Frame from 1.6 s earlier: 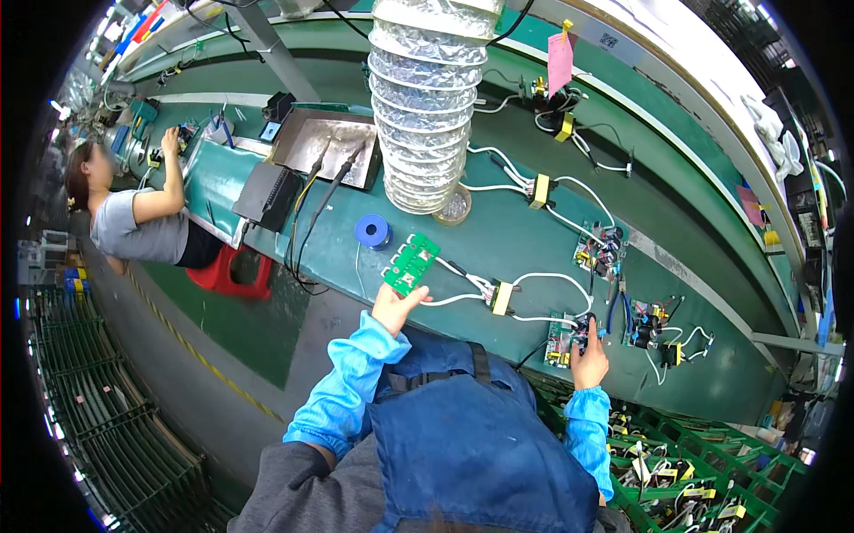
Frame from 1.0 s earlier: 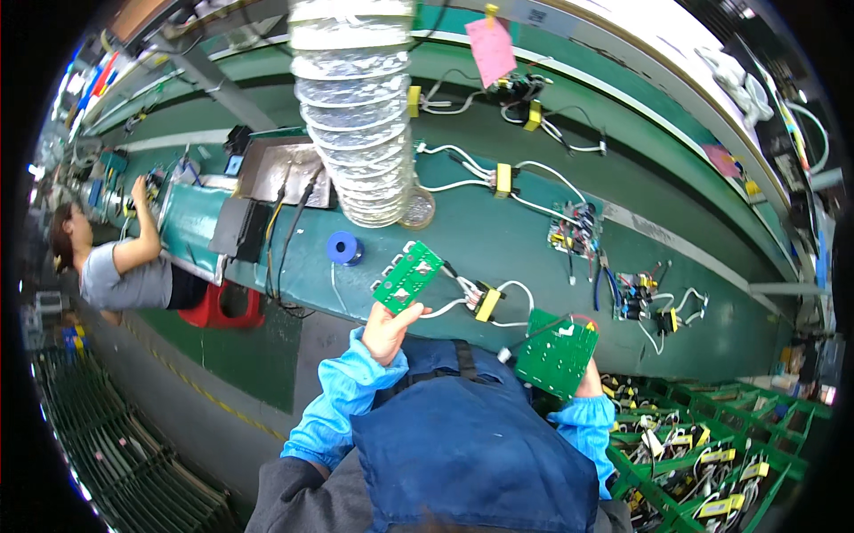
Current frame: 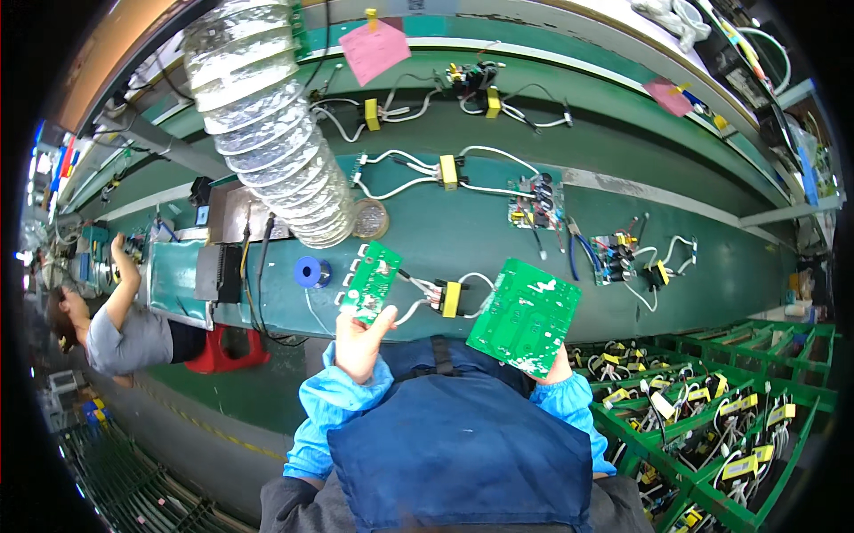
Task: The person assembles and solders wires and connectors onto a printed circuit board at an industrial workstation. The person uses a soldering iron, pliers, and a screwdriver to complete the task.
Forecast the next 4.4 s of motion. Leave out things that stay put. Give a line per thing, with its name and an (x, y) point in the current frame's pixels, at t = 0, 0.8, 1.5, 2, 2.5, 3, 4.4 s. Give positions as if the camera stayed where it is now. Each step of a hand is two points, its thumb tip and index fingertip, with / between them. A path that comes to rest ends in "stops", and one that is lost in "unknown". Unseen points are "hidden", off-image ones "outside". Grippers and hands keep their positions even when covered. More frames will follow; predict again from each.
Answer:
wired circuit board assembly with yellow transformer: (450, 298) (440, 284) (416, 282) (451, 252) (451, 252) (407, 275) (405, 287)
black-handled soldering iron: (270, 225) (270, 225) (270, 225) (282, 228) (310, 285) (358, 287) (361, 284)
left hand: (392, 313)/(387, 300) (351, 309)/(351, 308) (344, 286)/(351, 283) (337, 323)/(339, 314) (326, 306)/(317, 300) (347, 292)/(347, 282) (348, 291)/(348, 282)
right hand: (543, 324)/(525, 316) (536, 309)/(537, 287) (457, 277)/(448, 255) (287, 258)/(281, 248) (336, 314)/(326, 285) (381, 298)/(372, 289) (379, 293)/(372, 283)

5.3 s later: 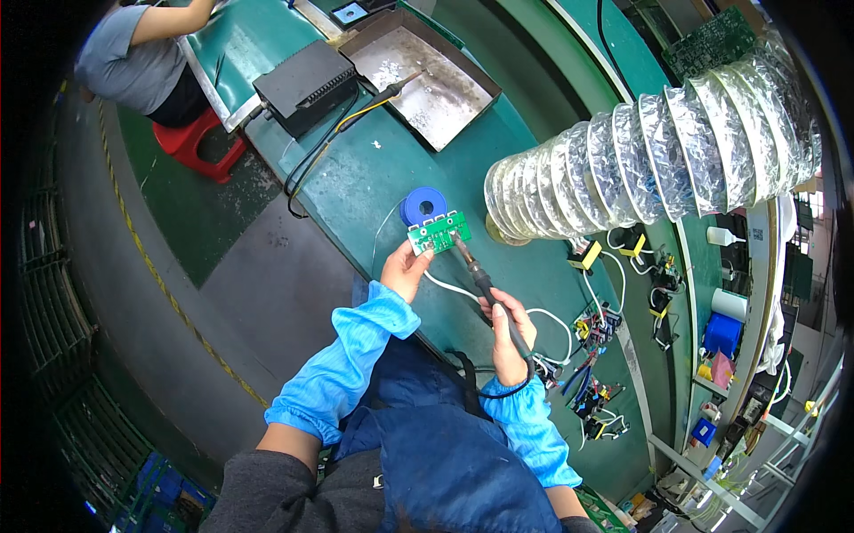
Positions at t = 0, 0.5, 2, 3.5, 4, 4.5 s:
wired circuit board assembly with yellow transformer: (491, 312) (491, 316) (496, 319) (508, 314) (504, 315) (514, 320)
black-handled soldering iron: (486, 286) (486, 285) (488, 286) (420, 118) (452, 131) (452, 131)
left hand: (429, 254)/(431, 242) (430, 253)/(431, 243) (429, 252)/(430, 242) (371, 275)/(372, 265) (412, 250)/(412, 240) (436, 224)/(439, 211)
right hand: (496, 308)/(493, 292) (498, 303)/(494, 288) (497, 310)/(498, 290) (398, 158)/(411, 127) (528, 383)/(555, 366) (545, 382)/(541, 363)

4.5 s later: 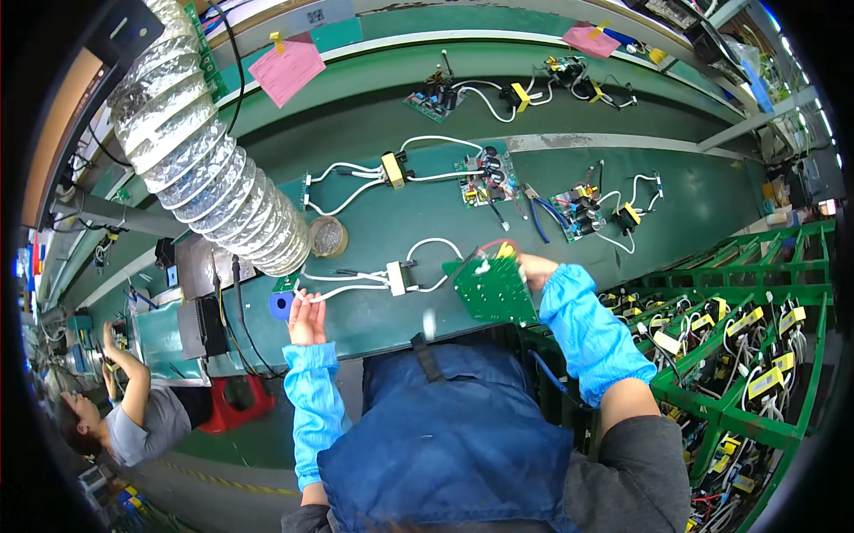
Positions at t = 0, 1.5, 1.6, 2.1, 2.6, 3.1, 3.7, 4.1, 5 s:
wired circuit board assembly with yellow transformer: (398, 277) (342, 308) (347, 303) (424, 271) (436, 257) hidden (822, 348) (828, 352) hidden
wired circuit board assembly with yellow transformer: (480, 97) (480, 97) (480, 97) (480, 97) (480, 97) (480, 97) (480, 97) (480, 97) (514, 112)
wired circuit board assembly with yellow transformer: (587, 83) (587, 83) (587, 83) (587, 83) (587, 83) (587, 83) (587, 83) (587, 83) (615, 108)
left hand: (305, 299)/(302, 290) (268, 363)/(260, 346) (292, 352)/(288, 337) (462, 298)/(466, 289) (399, 296)/(391, 258) (557, 257)/(569, 159) (530, 231)/(537, 185) (510, 216)/(507, 178) (544, 125)/(553, 101)
right hand: (487, 271)/(470, 264) (452, 278)/(434, 259) (445, 279)/(429, 257) (499, 297)/(495, 287) (428, 272)/(422, 264) unknown

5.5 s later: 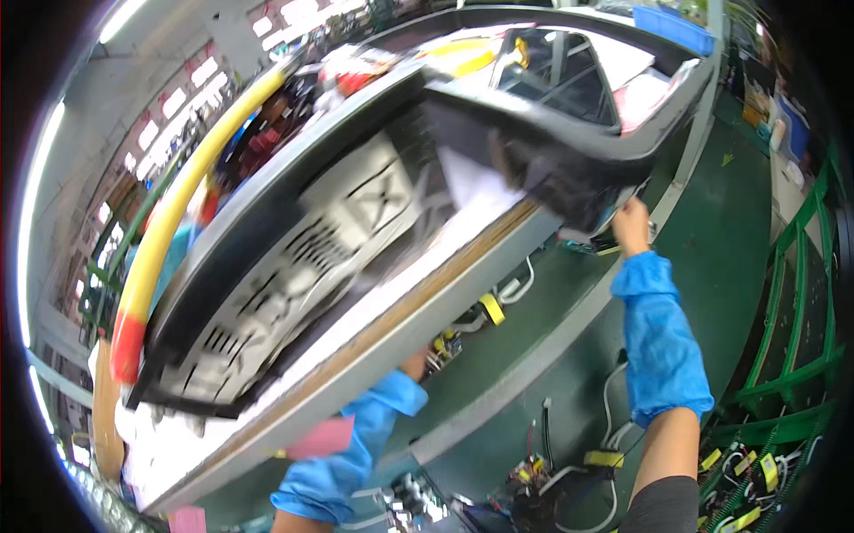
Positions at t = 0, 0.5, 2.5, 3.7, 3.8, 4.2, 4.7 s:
wired circuit board assembly with yellow transformer: (411, 502) (411, 502) (353, 488) outside outside (286, 507) (272, 515)
wired circuit board assembly with yellow transformer: (467, 324) outside outside stops
wired circuit board assembly with yellow transformer: (603, 233) (619, 390) (613, 393) stops
left hand: (429, 338)/(424, 343) outside (288, 498)/(302, 498) outside/(292, 531) outside/(293, 530) (299, 508)/(291, 496) outside/(288, 525)
right hand: (609, 202)/(612, 208) (628, 420)/(630, 422) outside (302, 524)/(300, 509) (302, 523)/(299, 508) (295, 488)/(296, 472) (321, 519)/(317, 498)

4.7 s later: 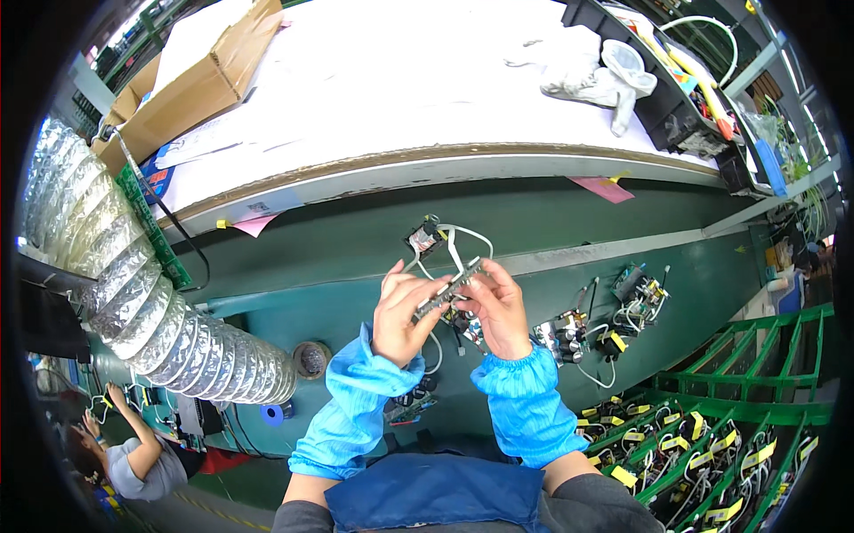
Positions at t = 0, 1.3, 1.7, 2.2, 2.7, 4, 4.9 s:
wired circuit board assembly with yellow transformer: (440, 260) (420, 370) (348, 328) (356, 332) stops
wired circuit board assembly with yellow transformer: (414, 393) (414, 393) (414, 393) (387, 380) (366, 408) (373, 429) (383, 430)
left hand: (444, 306)/(441, 280) (363, 349)/(352, 328) (276, 323)/(273, 322) (371, 376)/(369, 369) (314, 433)/(318, 425) (304, 428)/(305, 435) (339, 472)/(333, 445)
right hand: (475, 283)/(474, 260) (513, 327)/(506, 297) (459, 369)/(457, 359) (411, 353)/(413, 352) (457, 389)/(458, 391) (489, 411)/(490, 391) (493, 420)/(492, 403)

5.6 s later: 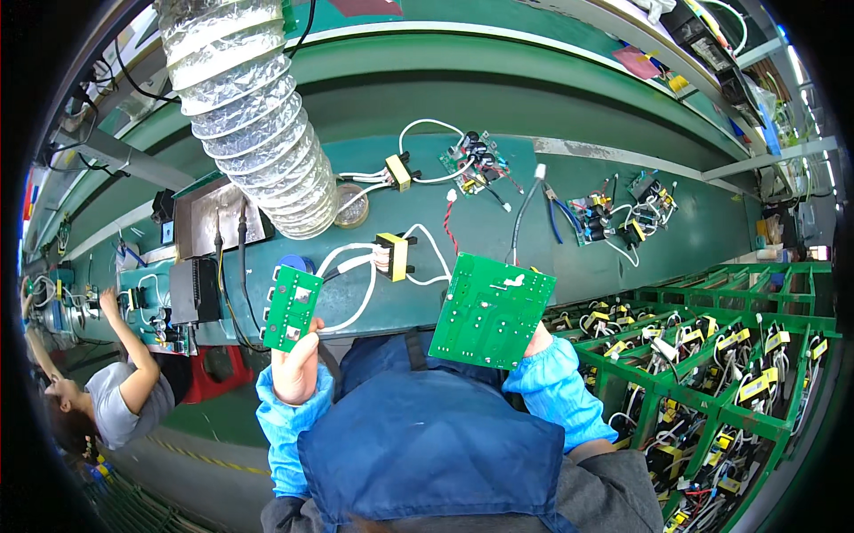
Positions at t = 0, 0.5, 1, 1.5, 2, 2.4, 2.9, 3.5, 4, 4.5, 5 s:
wired circuit board assembly with yellow transformer: (394, 257) (368, 266) (430, 265) (451, 264) (449, 260) (729, 249) (798, 383) (782, 425) (782, 425) (782, 425) hidden
wired circuit board assembly with yellow transformer: (606, 223) (606, 223) (606, 223) (606, 223) (606, 223) (606, 223) (606, 223) (606, 223) (602, 226) (665, 226) (652, 251)
left hand: (313, 342)/(298, 306) (269, 342)/(261, 316) (479, 311)/(463, 255) (443, 280)/(463, 260) (399, 281)/(406, 251) (583, 300)/(591, 141) (514, 314)/(538, 278) (502, 325)/(521, 296) (456, 291)/(460, 262) (448, 281)/(447, 257) (492, 227)/(526, 259)
right hand: (514, 271)/(469, 272) (485, 294)/(478, 266) (489, 280)/(499, 251) (473, 302)/(466, 281) (458, 295)/(453, 275) (761, 395)/(792, 357) (788, 431)/(796, 431) unknown

